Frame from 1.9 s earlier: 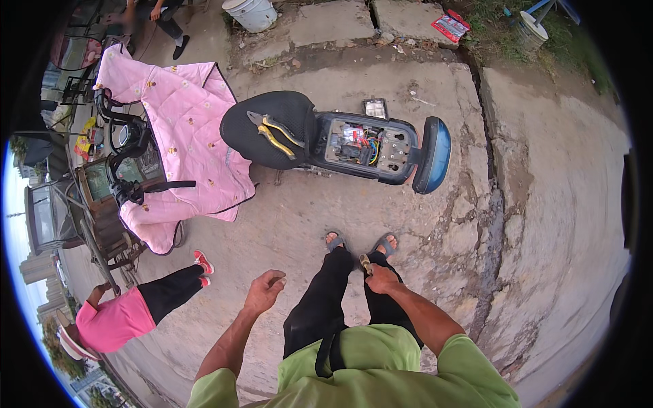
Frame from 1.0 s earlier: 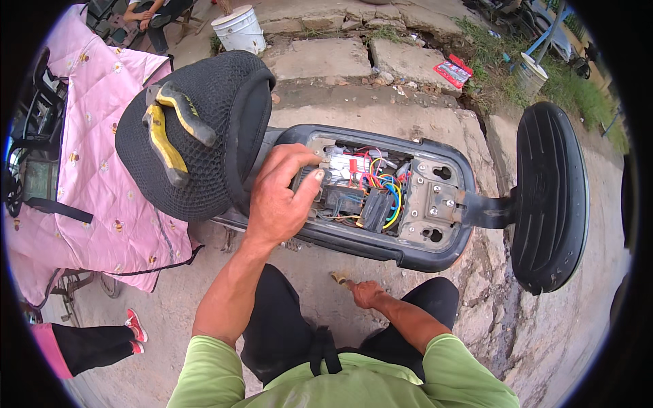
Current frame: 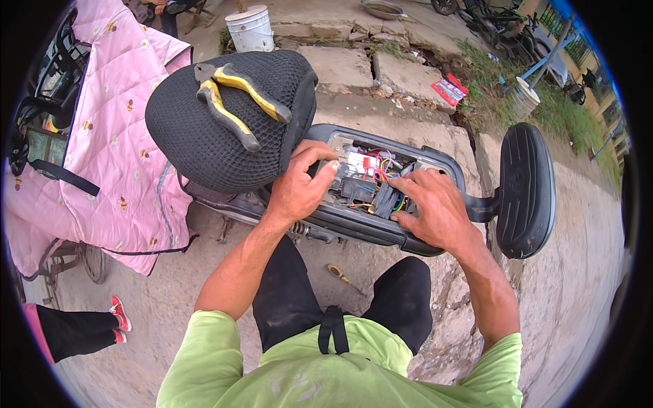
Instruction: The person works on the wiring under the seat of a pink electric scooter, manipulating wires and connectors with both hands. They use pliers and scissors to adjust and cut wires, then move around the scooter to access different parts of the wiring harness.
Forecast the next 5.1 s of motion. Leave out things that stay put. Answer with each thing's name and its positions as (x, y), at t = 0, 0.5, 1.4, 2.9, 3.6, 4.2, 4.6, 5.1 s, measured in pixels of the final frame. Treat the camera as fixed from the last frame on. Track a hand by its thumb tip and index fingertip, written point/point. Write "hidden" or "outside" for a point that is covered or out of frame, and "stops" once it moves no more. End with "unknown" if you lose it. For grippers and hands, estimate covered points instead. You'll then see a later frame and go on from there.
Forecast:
black terminal block: (385, 200) (381, 198) (369, 191) (384, 205) (382, 194) (370, 193) (370, 188) (380, 192)
left hand: (332, 166)/(332, 159) (357, 197)/(366, 168) (366, 194)/(383, 175) (369, 219)/(382, 202) (372, 212)/(378, 193) (371, 204)/(374, 182) (371, 198)/(371, 178) (385, 204)/(396, 173)
right hand: (401, 217)/(396, 181) (400, 215)/(396, 182) (416, 178)/(419, 158) (391, 179)/(387, 156) (403, 176)/(393, 159) (404, 213)/(404, 182) (401, 197)/(402, 181) (401, 187)/(399, 176)

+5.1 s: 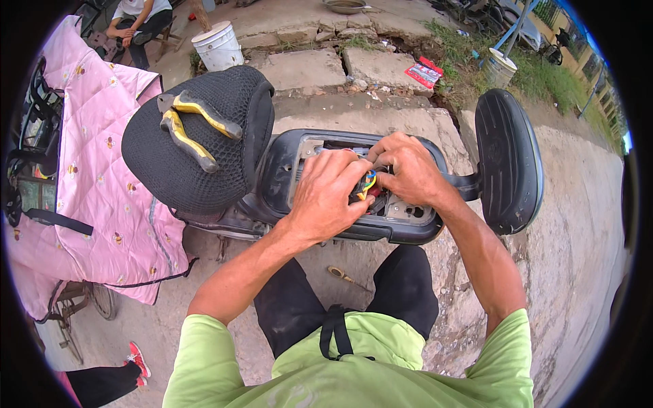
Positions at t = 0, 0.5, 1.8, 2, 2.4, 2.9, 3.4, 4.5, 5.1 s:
black terminal block: (357, 188) hidden (343, 154) (342, 155) (344, 158) (342, 163) (353, 159) (346, 153) (339, 169)
bundle of colored wires with connectors: (368, 183) (381, 183) (367, 176) (367, 174) (363, 176) (366, 177) (367, 176) (360, 172) (358, 172)
left hand: (365, 199)/(369, 166) (372, 200)/(374, 165) (360, 160)/(354, 152) (356, 159)/(352, 151) (357, 164)/(353, 153) (357, 167)/(352, 157) (364, 164)/(361, 155) (359, 160)/(357, 150) (343, 166)/(340, 149)
right hand: (380, 179)/(376, 168) (378, 177)/(375, 165) (389, 159)/(384, 150) (400, 170)/(399, 162) (383, 177)/(380, 171) (393, 173)/(389, 162) (386, 175)/(383, 167) (378, 186)/(376, 166) (375, 181)/(377, 163)

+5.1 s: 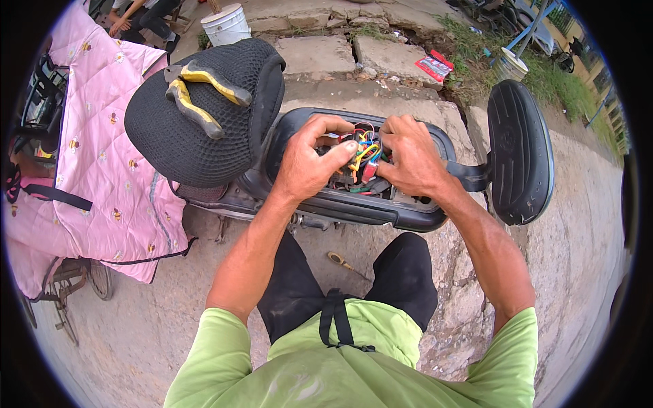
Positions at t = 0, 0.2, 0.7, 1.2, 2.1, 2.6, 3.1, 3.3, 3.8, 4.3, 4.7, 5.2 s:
black terminal block: (347, 149) (350, 147) (354, 149) (352, 149) (368, 179) (367, 166) (379, 170) (379, 166) (374, 174) (377, 177) (370, 178) (353, 159)
bundle of colored wires with connectors: (366, 154) (369, 153) (373, 152) (373, 153) (376, 163) (383, 152) (390, 160) (389, 153) (385, 160) (387, 159) (386, 158) (378, 155)
left hand: (352, 146)/(349, 129) (352, 142)/(349, 132) (343, 137)/(343, 135) (338, 134)/(339, 135) (366, 205)/(364, 163) (367, 176)/(355, 142) (381, 190)/(372, 153) (381, 187)/(373, 155) (381, 190)/(367, 158) (382, 194)/(369, 163) (378, 191)/(364, 158) (372, 170)/(356, 140)
right hand: (382, 164)/(386, 147) (385, 159)/(388, 145) (392, 161)/(395, 147) (392, 160)/(394, 145) (388, 160)/(381, 145) (391, 160)/(391, 142) (392, 168)/(387, 147) (396, 165)/(387, 147) (369, 131)/(375, 123) (372, 135)/(373, 137) (400, 116)/(399, 119) (403, 137)/(391, 120)

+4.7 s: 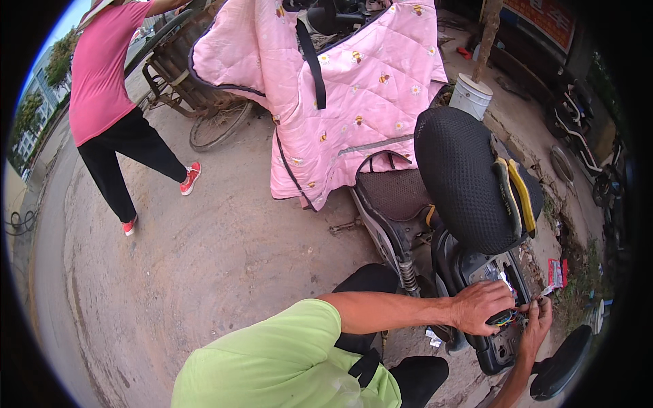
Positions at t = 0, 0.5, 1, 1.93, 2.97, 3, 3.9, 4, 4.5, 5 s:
black terminal block: (499, 317) (505, 300) (505, 292) (500, 298) (494, 322) stops
bundle of colored wires with connectors: (511, 315) (511, 309) (508, 304) (507, 307) (498, 323) (498, 323) (498, 326) (499, 327) (501, 326) (503, 320)
left hand: (493, 328)/(510, 305) (503, 314)/(514, 291) (505, 308)/(514, 282) (497, 310)/(512, 286) (489, 327)/(510, 313) (488, 329)/(511, 315) stops
right hand: (536, 300)/(533, 301) (528, 313)/(531, 298) (506, 324)/(527, 306) (520, 313)/(525, 308) (509, 297)/(514, 299) (509, 298)/(514, 300) (507, 299)/(512, 313) (506, 300)/(512, 315) (503, 302)/(508, 317) (504, 306)/(508, 316)

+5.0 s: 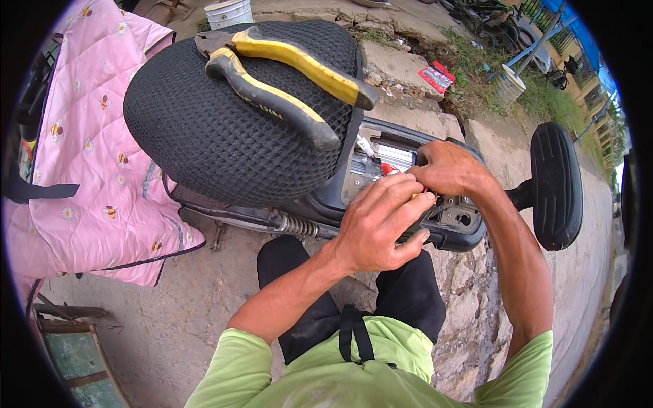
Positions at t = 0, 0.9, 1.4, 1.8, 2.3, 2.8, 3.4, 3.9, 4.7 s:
bundle of colored wires with connectors: (426, 194) (430, 201) (424, 196) (434, 202) (437, 202) (432, 201) (432, 200) (435, 200) (457, 171)
left hand: (417, 231)/(431, 198) (408, 212)/(413, 178) (356, 164)/(356, 143) (351, 162)/(352, 143) (352, 163)/(353, 144) (351, 165)/(353, 145) (352, 162)/(353, 144) (353, 164)/(354, 144) (368, 142)/(371, 121)
right hand: (412, 177)/(428, 174) (406, 186)/(425, 177) (410, 185)/(425, 173) (418, 183)/(433, 171) (424, 181)/(438, 163) (413, 173)/(407, 147) (415, 173)/(410, 153) (420, 176)/(423, 157) (445, 150)/(433, 130)

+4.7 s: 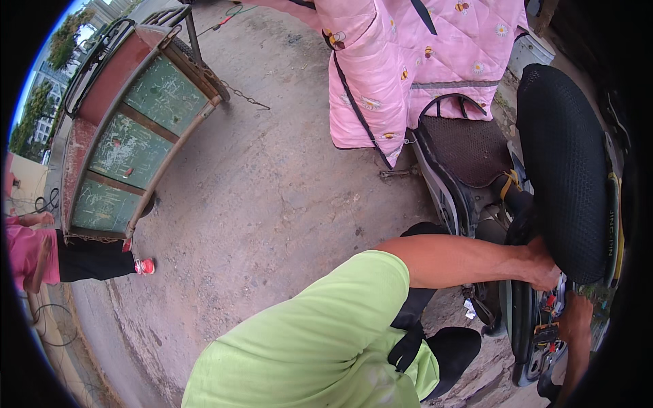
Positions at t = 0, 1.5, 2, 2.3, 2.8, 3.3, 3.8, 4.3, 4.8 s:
black terminal block: (547, 334) (547, 334) (547, 334) (547, 334) (547, 334) (543, 332) (567, 297) (565, 300) (562, 315)
bundle of colored wires with connectors: (550, 341) (539, 341) (538, 344) (538, 344) (535, 339) (538, 323) (554, 317) (555, 314) (554, 324)
left hand: (560, 270)/(570, 263) (549, 266)/(558, 257) (552, 271)/(561, 260) (552, 270)/(561, 259) (550, 271)/(558, 263) (527, 340)/(558, 327) (554, 316)/(566, 296) (555, 312)/(572, 296) (551, 327)/(569, 311)
right hand: (560, 323)/(571, 305) (545, 322)/(561, 312) (544, 325)/(557, 319) (546, 323)/(556, 321) (543, 320)/(552, 321) (561, 307)/(555, 311) (554, 346)/(565, 332) (551, 328)/(559, 325) (549, 331)/(558, 329)

